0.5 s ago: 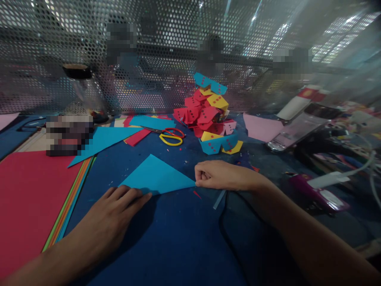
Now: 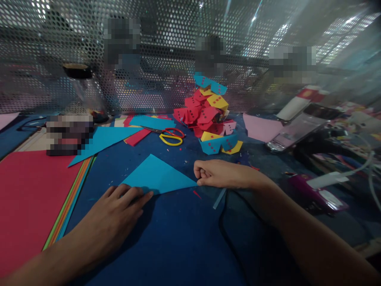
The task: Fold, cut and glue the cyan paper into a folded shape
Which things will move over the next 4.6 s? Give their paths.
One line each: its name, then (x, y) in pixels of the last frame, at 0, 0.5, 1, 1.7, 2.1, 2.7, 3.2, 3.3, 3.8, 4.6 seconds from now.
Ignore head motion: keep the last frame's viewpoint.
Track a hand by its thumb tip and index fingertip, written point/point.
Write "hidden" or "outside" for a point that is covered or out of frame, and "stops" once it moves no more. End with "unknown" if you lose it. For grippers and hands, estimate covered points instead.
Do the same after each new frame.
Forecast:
left hand: (137, 206)/(153, 195) (140, 208)/(153, 198) (139, 208)/(152, 198) (140, 207)/(154, 195) (139, 207)/(153, 196) (139, 207)/(153, 196) (135, 204)/(151, 198) (134, 200)/(148, 199) (133, 193)/(136, 197) (126, 194)/(131, 198)
right hand: (200, 184)/(200, 181) (182, 173)/(181, 174) (159, 191)/(158, 193) (177, 187)/(176, 189) (193, 186)/(192, 187) (206, 181)/(204, 183) (156, 191)/(156, 192) (150, 194)/(150, 195) stops

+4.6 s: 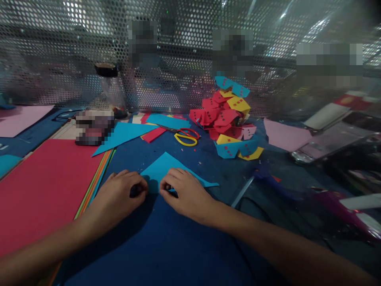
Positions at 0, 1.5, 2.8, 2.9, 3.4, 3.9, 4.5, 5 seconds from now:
left hand: (141, 188)/(145, 193) (125, 191)/(124, 195) (112, 190)/(109, 195) (109, 191)/(108, 195) (136, 194)/(140, 199) (139, 192)/(140, 198) (138, 191)/(139, 198) (141, 190)/(141, 195)

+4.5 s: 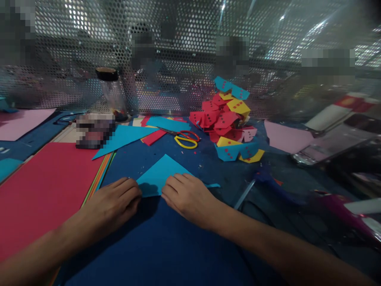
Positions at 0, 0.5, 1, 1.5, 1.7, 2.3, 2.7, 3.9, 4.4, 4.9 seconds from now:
left hand: (138, 195)/(139, 201) (140, 193)/(141, 198) (140, 190)/(139, 196) (140, 189)/(138, 196) (140, 190)/(138, 196) (139, 189)/(137, 197) (139, 189)/(137, 196) (140, 189)/(135, 192) stops
right hand: (165, 194)/(168, 196) (163, 195)/(167, 193) (163, 194)/(167, 193) (163, 193)/(167, 193) (163, 193)/(167, 193) (164, 193)/(167, 192) (164, 192)/(169, 193) (183, 186)/(188, 190) (190, 187)/(196, 189) (195, 187)/(202, 190)

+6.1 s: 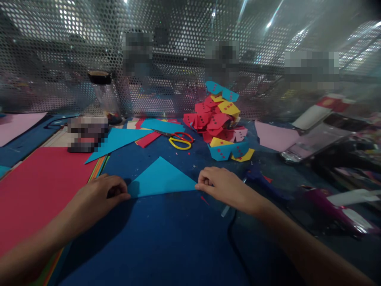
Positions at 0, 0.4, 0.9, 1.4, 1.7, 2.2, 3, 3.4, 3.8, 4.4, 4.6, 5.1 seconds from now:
left hand: (130, 192)/(123, 195) (126, 193)/(119, 196) (123, 194)/(114, 197) (121, 195)/(111, 197) (120, 195)/(110, 197) (120, 195)/(110, 197) (145, 190)/(143, 197) (146, 191)/(142, 193) (145, 188)/(148, 192) (142, 197)/(153, 198) (142, 199)/(155, 198) (141, 201)/(155, 198)
right hand: (197, 184)/(204, 188) (199, 184)/(206, 186) (205, 183)/(208, 185) (205, 183)/(209, 185) (205, 182)/(204, 182) (172, 190)/(176, 191) (168, 190)/(174, 191) (167, 190)/(175, 191) (168, 189)/(176, 190) (166, 188)/(166, 190) (163, 190)/(161, 192) (177, 187)/(176, 191)

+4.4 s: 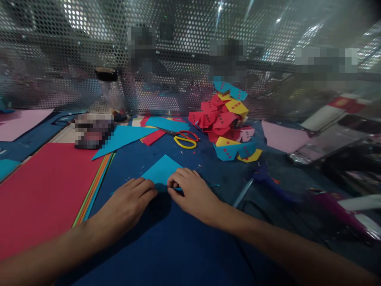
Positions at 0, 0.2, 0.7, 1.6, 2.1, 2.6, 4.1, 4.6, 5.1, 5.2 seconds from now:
left hand: (148, 195)/(158, 197) (148, 197)/(160, 197) (147, 199)/(160, 196) (148, 199)/(162, 195) (151, 194)/(160, 195) (157, 188)/(160, 192) (136, 189)/(135, 194) (124, 190)/(123, 194) (120, 189)/(121, 190) (128, 192)/(133, 192)
right hand: (171, 187)/(171, 189) (168, 188)/(167, 190) (182, 187)/(182, 190) (214, 185)/(208, 186) (186, 184)/(184, 188) (171, 191)/(170, 191) stops

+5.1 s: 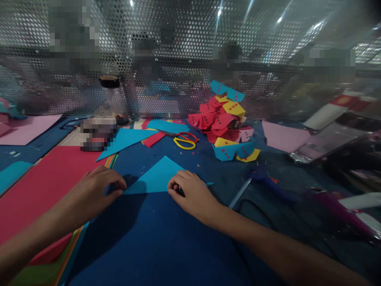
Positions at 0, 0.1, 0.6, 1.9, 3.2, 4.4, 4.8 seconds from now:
left hand: (122, 187)/(124, 189) (130, 190)/(134, 190) (143, 194)/(147, 199) (147, 184)/(145, 189) (142, 186)/(156, 188) (148, 199)/(164, 192) (146, 199)/(164, 191)
right hand: (171, 188)/(171, 192) (171, 188)/(171, 192) (171, 190)/(173, 188) (171, 186)/(178, 188) (174, 185)/(181, 185) (175, 185)/(175, 188) (184, 185)/(183, 187)

